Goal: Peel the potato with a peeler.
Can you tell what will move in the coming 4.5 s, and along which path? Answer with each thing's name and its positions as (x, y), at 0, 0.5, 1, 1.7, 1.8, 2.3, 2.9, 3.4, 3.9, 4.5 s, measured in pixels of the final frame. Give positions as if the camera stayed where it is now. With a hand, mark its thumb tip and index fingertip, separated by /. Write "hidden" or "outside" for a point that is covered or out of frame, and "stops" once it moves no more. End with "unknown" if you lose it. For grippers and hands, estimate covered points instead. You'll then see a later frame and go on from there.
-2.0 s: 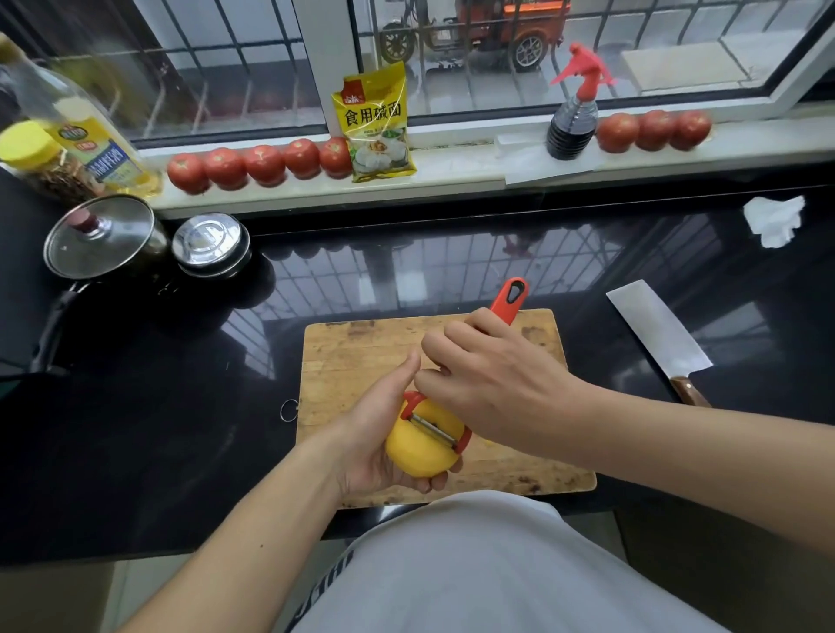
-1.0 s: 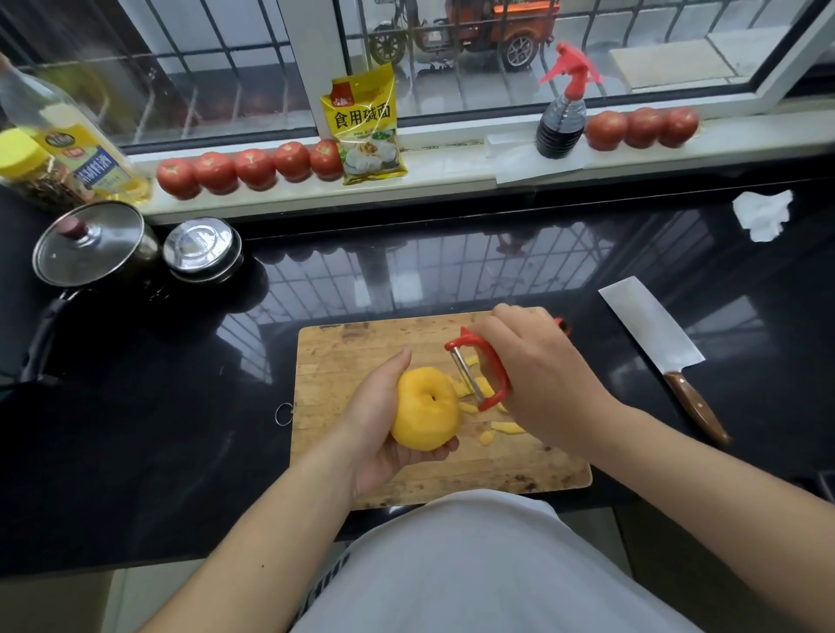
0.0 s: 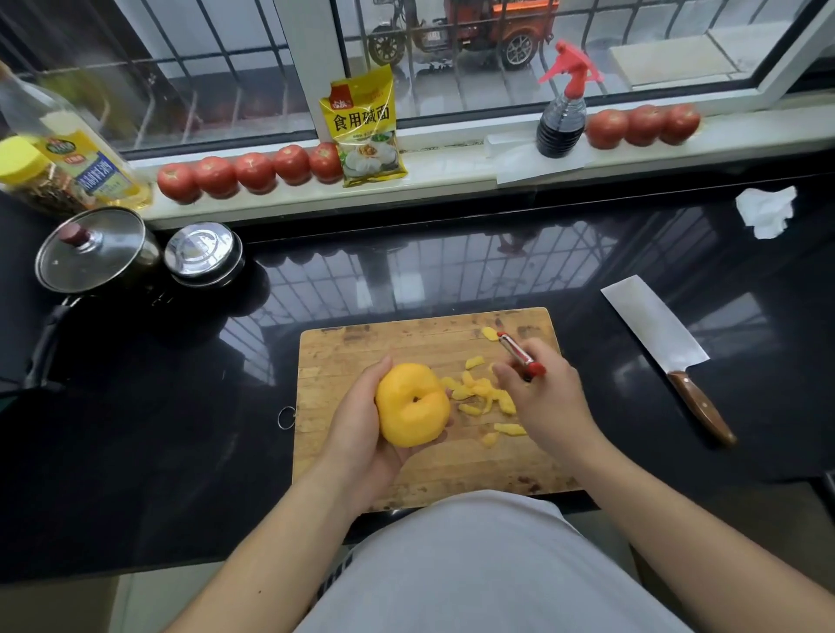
round yellow peeled fruit or potato: (412, 405) (420, 403) (401, 397) (435, 402) (431, 393) (439, 406) (438, 418) (434, 400) (437, 413) (419, 393)
red Y-shaped peeler: (524, 358) (517, 378) (530, 374) (491, 378) (492, 361) (459, 399) (489, 361) (493, 376) (467, 382) (498, 355)
left hand: (391, 356)/(429, 377) (419, 365)/(431, 373) (401, 377)/(433, 387) (423, 360)/(477, 388) (423, 360)/(466, 367) (437, 341)/(474, 394) (444, 368)/(468, 403) (469, 453)/(471, 398) (455, 466)/(474, 407) (454, 444)/(447, 368)
right hand: (497, 362)/(504, 373) (508, 374)/(521, 396) (505, 383)/(495, 368) (441, 393)/(432, 366) (462, 372)/(449, 342) (475, 372)/(468, 364) (519, 336)/(511, 349) (490, 351)/(487, 350) (476, 335)/(470, 349) (517, 338)/(509, 347)

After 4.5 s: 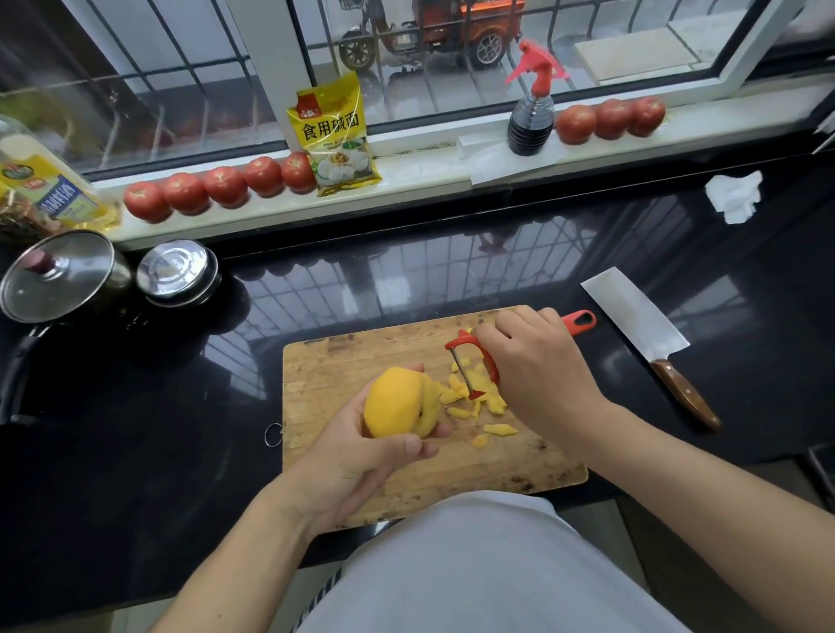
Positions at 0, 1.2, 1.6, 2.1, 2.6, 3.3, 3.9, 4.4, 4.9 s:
round yellow peeled fruit or potato: (401, 403) (409, 399) (405, 397) (418, 391) (391, 391) (424, 398) (411, 396) (391, 378) (412, 388)
red Y-shaped peeler: (480, 358) (441, 386) (498, 363) (434, 381) (505, 353) (445, 379) (457, 374) (465, 386) (471, 361)
left hand: (437, 455)/(429, 375) (440, 441)/(427, 355) (445, 437)/(422, 350) (393, 354)/(435, 353) (351, 359)/(394, 367) (409, 360)/(435, 358) (411, 354)/(419, 353) (384, 358)/(389, 326) (391, 338)/(442, 356)
right hand: (497, 339)/(490, 349) (468, 353)/(456, 354) (526, 364)/(513, 358) (470, 361)/(460, 363) (543, 347)/(527, 350) (475, 352)/(466, 357) (500, 358)/(487, 372) (442, 367)/(418, 383) (457, 355)/(442, 338)

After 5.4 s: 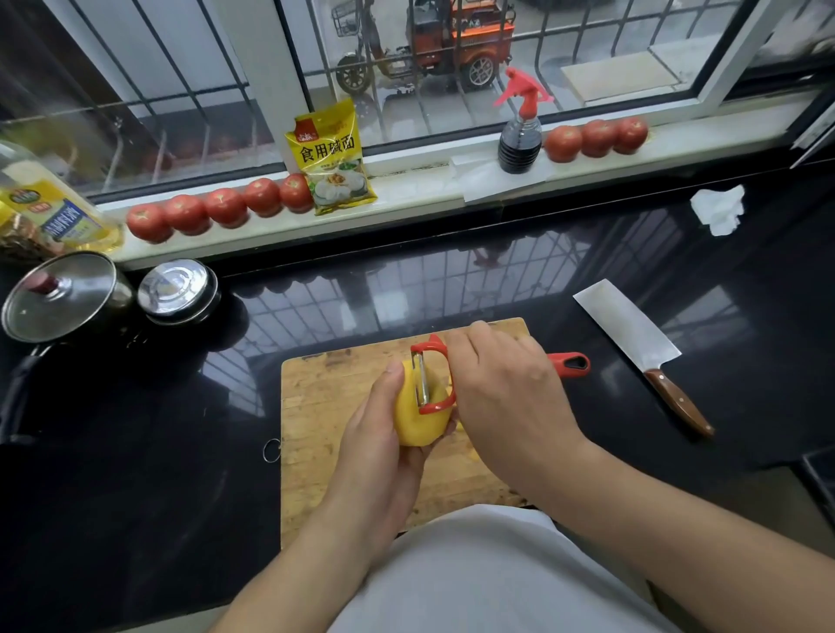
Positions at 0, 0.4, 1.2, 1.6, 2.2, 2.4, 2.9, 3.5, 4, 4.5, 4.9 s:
round yellow peeled fruit or potato: (421, 406) (402, 402) (407, 410) (405, 399) (387, 393) (392, 397) (400, 406) (407, 404) (408, 405) (389, 383) (391, 398)
red Y-shaped peeler: (441, 373) (482, 363) (485, 367) (441, 382) (486, 394) (489, 380) (432, 387) (431, 390) (451, 378) (482, 393) (501, 391)
left hand: (402, 360)/(440, 359) (383, 364)/(403, 373) (390, 372)/(418, 375) (395, 361)/(412, 360) (376, 374)/(393, 360) (379, 385)/(399, 357) (397, 399)/(415, 355) (407, 398)/(435, 364) (409, 402)/(439, 365) (377, 372)/(404, 351) (372, 369)/(420, 380)
right hand: (465, 361)/(460, 366) (519, 375)/(503, 366) (506, 361)/(499, 368) (479, 372)/(469, 381) (503, 408)/(500, 384) (508, 378)/(499, 367) (458, 367)/(448, 370) (462, 371)/(448, 365) (485, 361)/(469, 357) (505, 402)/(494, 384) (518, 398)/(515, 378)

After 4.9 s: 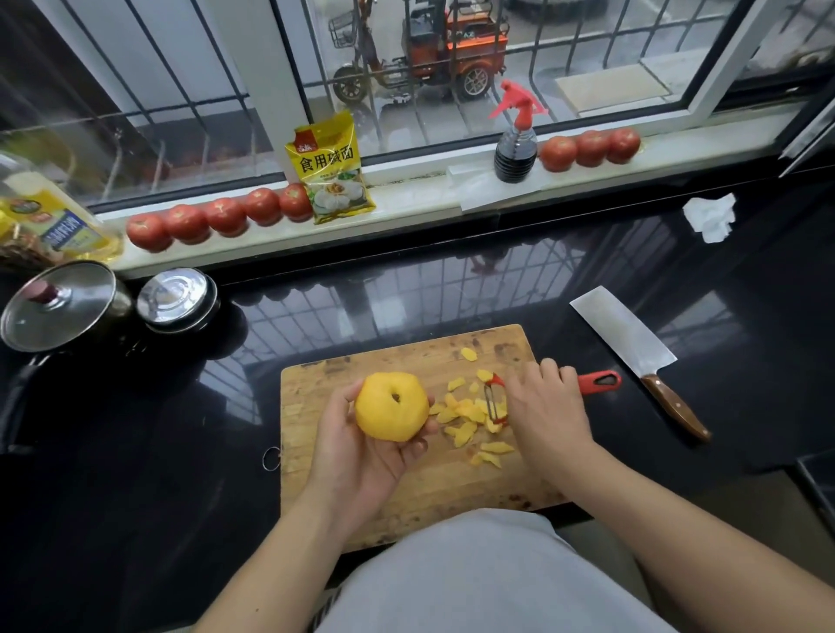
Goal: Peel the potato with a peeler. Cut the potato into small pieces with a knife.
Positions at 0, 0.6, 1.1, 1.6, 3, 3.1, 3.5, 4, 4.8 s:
round yellow peeled fruit or potato: (391, 406) (405, 411) (405, 420) (405, 432) (406, 460) (407, 460) (401, 463) (395, 471) (387, 480)
red Y-shaped peeler: (500, 398) (439, 403) (470, 399) (478, 359) (535, 413) (536, 412) (536, 430) stops
cleaver with wooden handle: (633, 345) (633, 345) (633, 345) (633, 345) (633, 345) (633, 345) (637, 342) (596, 324) (406, 464)
left hand: (373, 377)/(420, 388) (397, 375)/(430, 385) (394, 383)/(436, 409) (390, 379)/(445, 431) (414, 448)/(409, 446) (411, 450)/(407, 451) (403, 458)/(397, 456) (376, 466)/(380, 460) (378, 476)/(374, 474)
right hand: (517, 405)/(514, 385) (475, 383)/(464, 388) (488, 382)/(480, 384) (476, 361)/(473, 379) (531, 429)/(546, 406) (531, 428)/(542, 406) (646, 403)/(656, 371) (597, 378)/(608, 355) (443, 501)/(449, 512)

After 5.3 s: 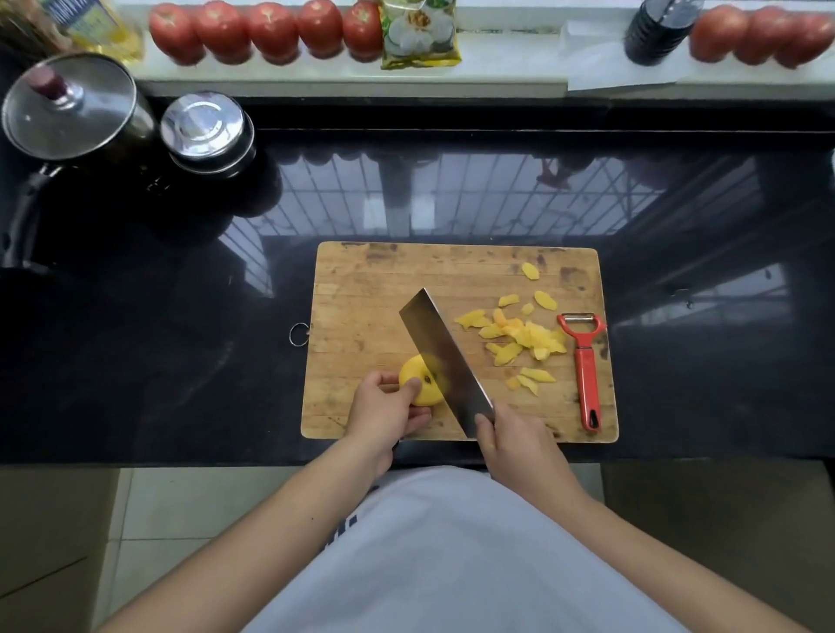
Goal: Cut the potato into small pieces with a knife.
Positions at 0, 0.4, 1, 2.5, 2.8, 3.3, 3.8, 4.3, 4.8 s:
round yellow peeled fruit or potato: (421, 380) (421, 380) (419, 380) (431, 370) (431, 370) (435, 363) (437, 366) (443, 382) (454, 377)
cleaver with wooden handle: (451, 371) (447, 366) (451, 361) (425, 407) (424, 408) (420, 399) (471, 344) (508, 337) (527, 355)
left hand: (415, 375)/(408, 376) (414, 376)/(407, 378) (414, 377)/(407, 376) (422, 385)/(433, 385) (422, 377)/(423, 360) (419, 369)/(424, 364) (441, 396)/(424, 339) (426, 408)/(455, 336) (458, 397)/(431, 347)
right hand: (476, 412)/(484, 426) (473, 406)/(478, 418) (478, 399)/(486, 420) (490, 456)/(482, 419) (490, 456)/(481, 419) (495, 426)/(480, 412) (508, 394)/(497, 402) (523, 377)/(518, 407) (551, 388)/(536, 393)

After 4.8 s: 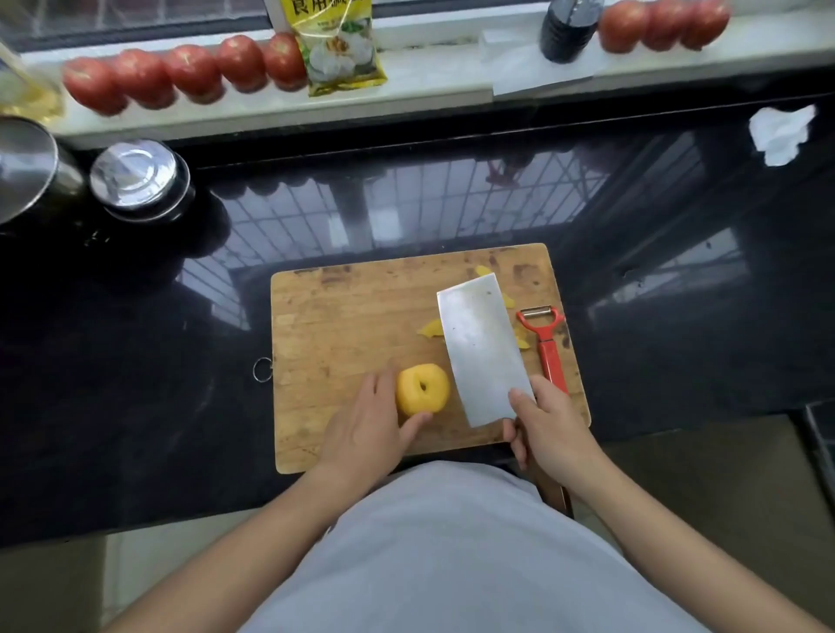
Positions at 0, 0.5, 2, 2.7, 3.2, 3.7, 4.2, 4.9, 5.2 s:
cleaver with wooden handle: (487, 359) (461, 367) (447, 365) (454, 328) (452, 330) (457, 331) (463, 331) (452, 332) (450, 329)
left hand: (428, 409)/(397, 363) (422, 409)/(404, 362) (423, 410)/(403, 366) (423, 410)/(404, 367) (424, 409)/(404, 367) (423, 411)/(403, 367) (425, 413)/(428, 371) (425, 413)/(423, 379) (424, 411)/(410, 367)
right hand: (514, 387)/(501, 395) (493, 387)/(483, 400) (473, 386)/(470, 400) (474, 356)/(474, 377) (473, 359)/(469, 377) (477, 360)/(472, 375) (481, 360)/(477, 372) (473, 358)/(469, 369) (470, 354)/(466, 367)

